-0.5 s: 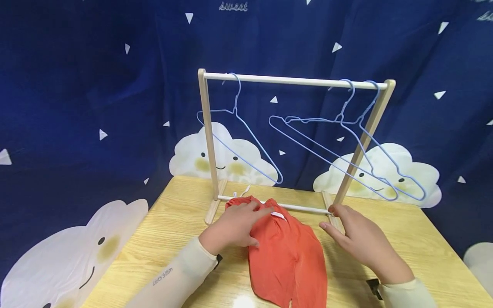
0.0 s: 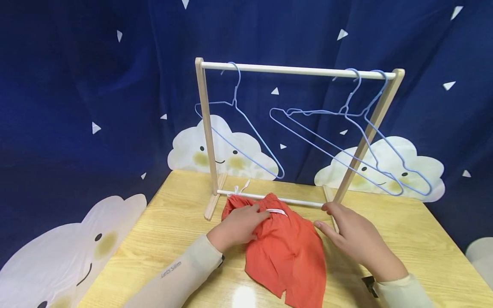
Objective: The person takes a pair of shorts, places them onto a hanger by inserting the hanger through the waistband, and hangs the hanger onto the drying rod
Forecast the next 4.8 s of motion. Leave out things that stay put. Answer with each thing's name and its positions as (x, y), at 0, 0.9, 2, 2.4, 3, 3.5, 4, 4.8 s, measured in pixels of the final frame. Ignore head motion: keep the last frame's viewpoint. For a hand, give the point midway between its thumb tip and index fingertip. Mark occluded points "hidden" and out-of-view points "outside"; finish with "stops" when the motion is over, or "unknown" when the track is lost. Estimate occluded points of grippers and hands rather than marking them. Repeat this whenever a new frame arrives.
red-orange shorts with white drawstring: (282, 246) (276, 248) (285, 247) (288, 244) (296, 242) (295, 244) (293, 251) (296, 245)
left hand: (266, 226) (272, 217) (284, 233) (281, 236) (280, 247) (267, 199) (260, 217) (247, 222)
right hand: (320, 217) (300, 211) (306, 199) (309, 198) (315, 198) (315, 205) (314, 209) (331, 198)

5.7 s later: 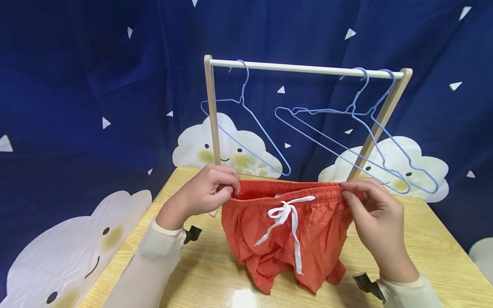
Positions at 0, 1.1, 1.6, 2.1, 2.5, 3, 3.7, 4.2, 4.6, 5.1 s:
red-orange shorts with white drawstring: (287, 232) (272, 224) (258, 231) (254, 235) stops
blue wire hanger: (243, 127) (243, 127) (243, 127) (243, 127) (243, 127) (243, 127) (243, 127) (244, 126) (256, 123) (274, 135)
left hand: (237, 193) (234, 165) (234, 169) (235, 176) (240, 182) (240, 187) stops
right hand: (346, 190) (330, 203) (312, 223) (299, 235) (285, 237) (296, 170) (263, 143) (263, 144) (276, 146) (294, 162)

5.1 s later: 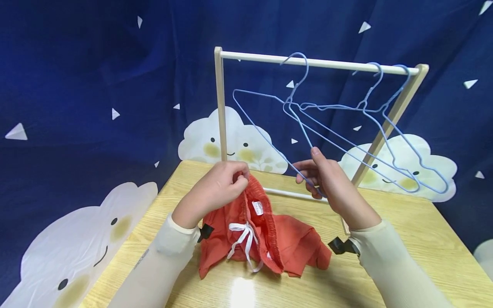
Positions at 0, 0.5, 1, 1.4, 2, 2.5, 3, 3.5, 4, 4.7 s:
blue wire hanger: (283, 131) (292, 154) (301, 185) (310, 204) (305, 226) (302, 225) (307, 225) (302, 227) (296, 225) (286, 223)
left hand: (246, 181) (244, 177) (240, 172) (238, 170) (235, 169) (243, 177) (249, 178) (260, 189) (270, 199) (276, 200)
right hand: (303, 158) (314, 187) (327, 224) (340, 245) (343, 269) (341, 267) (347, 262) (343, 258) (338, 257) (328, 254)

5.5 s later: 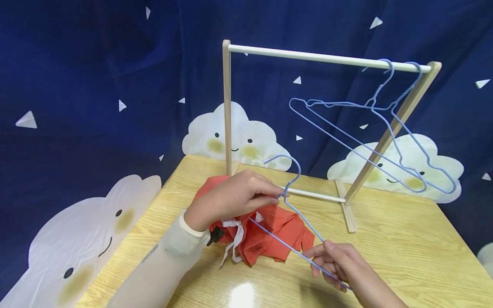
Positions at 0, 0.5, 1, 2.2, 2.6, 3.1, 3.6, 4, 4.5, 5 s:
red-orange shorts with white drawstring: (250, 223) (249, 223) (249, 223) (245, 223) (250, 218) (262, 216) (274, 219) (276, 220) (282, 224) (284, 231)
blue wire hanger: (277, 218) (275, 212) (275, 208) (271, 199) (265, 186) (263, 184) (263, 185) (264, 185) (267, 190) (276, 204)
left hand: (283, 200) (277, 194) (277, 187) (271, 179) (265, 171) (262, 170) (262, 171) (261, 172) (264, 176) (274, 185)
right hand: (317, 250) (335, 230) (272, 263) (279, 257) (313, 236) (337, 228) (361, 220) (368, 216) (381, 229) (380, 233)

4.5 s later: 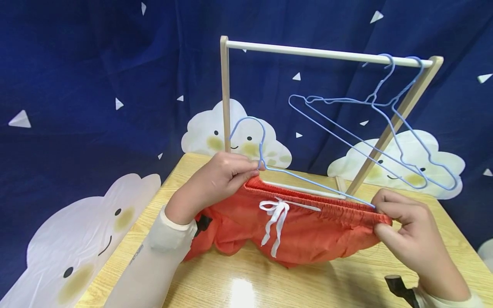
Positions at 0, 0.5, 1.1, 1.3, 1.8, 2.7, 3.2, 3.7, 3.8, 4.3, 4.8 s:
red-orange shorts with white drawstring: (281, 222) (284, 230) (283, 225) (283, 225) (283, 226) (286, 232) (289, 231) (294, 227) (296, 226) (304, 225) (303, 224)
blue wire hanger: (266, 188) (275, 203) (277, 198) (276, 197) (284, 203) (295, 209) (300, 208) (312, 201) (319, 200) (331, 198) (328, 197)
left hand: (263, 175) (273, 183) (275, 181) (276, 178) (285, 183) (293, 193) (290, 188) (283, 181) (282, 180) (277, 179) (276, 175)
right hand: (382, 227) (380, 231) (358, 210) (357, 199) (335, 203) (316, 201) (323, 197) (337, 193) (342, 191) (361, 187) (356, 188)

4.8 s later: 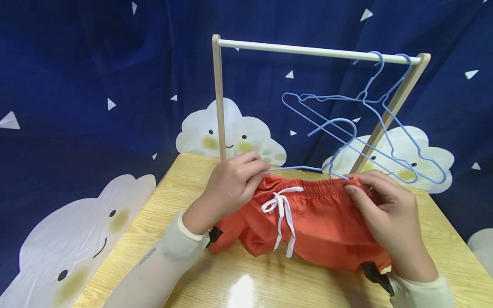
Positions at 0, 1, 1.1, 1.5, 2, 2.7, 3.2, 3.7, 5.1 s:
red-orange shorts with white drawstring: (297, 220) (292, 215) (292, 216) (286, 216) (280, 212) (293, 206) (308, 183) (305, 152) (284, 151)
blue wire hanger: (321, 193) (310, 183) (310, 182) (301, 183) (293, 177) (303, 170) (318, 144) (317, 108) (290, 116)
left hand: (270, 173) (259, 166) (260, 167) (263, 164) (255, 159) (256, 143) (257, 144) (260, 150) (260, 155)
right hand: (348, 184) (354, 185) (354, 185) (350, 187) (350, 186) (363, 182) (380, 160) (374, 121) (330, 124)

